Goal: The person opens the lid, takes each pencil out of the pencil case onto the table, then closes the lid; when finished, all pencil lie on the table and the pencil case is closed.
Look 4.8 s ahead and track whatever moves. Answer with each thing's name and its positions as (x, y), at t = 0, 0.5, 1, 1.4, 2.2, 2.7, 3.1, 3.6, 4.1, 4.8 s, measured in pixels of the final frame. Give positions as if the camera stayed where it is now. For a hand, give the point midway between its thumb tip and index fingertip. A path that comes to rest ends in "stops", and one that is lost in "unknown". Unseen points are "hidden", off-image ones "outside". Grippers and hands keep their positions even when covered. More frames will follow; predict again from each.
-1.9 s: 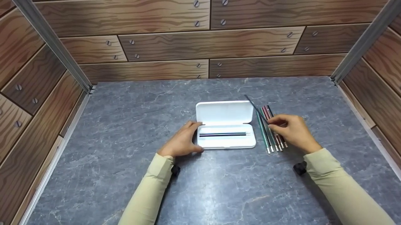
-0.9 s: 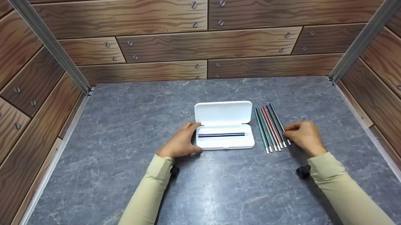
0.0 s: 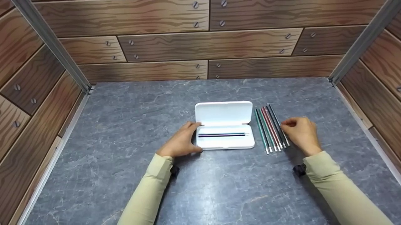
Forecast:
teal pencil: (224, 134) (224, 134) (223, 132) (224, 133) (224, 130) (239, 115) (268, 110) (284, 122) (283, 124) (279, 119)
right hand: (284, 127) (248, 131) (240, 134) (240, 136) (241, 135) (257, 126) (279, 126) (289, 133) (288, 134) (273, 123)

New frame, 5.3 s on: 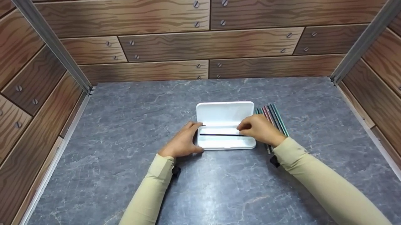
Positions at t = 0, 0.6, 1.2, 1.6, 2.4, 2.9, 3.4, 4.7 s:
dark blue striped pencil: (224, 135) (225, 133) (225, 131) (225, 130) (259, 116) (286, 119) (288, 124) (286, 123)
right hand: (243, 134) (242, 135) (243, 135) (244, 135) (274, 129) (294, 132) (295, 134) (248, 130)

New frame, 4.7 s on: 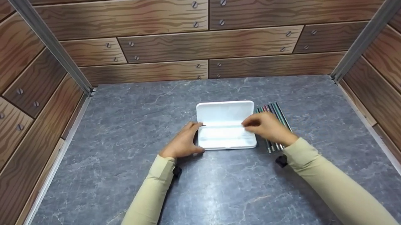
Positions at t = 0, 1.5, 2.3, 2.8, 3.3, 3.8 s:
teal pencil: hidden (225, 136) (233, 120) (273, 107) (292, 121) (290, 122)
right hand: (249, 130) (242, 138) (251, 128) (283, 121) (299, 129) (296, 131)

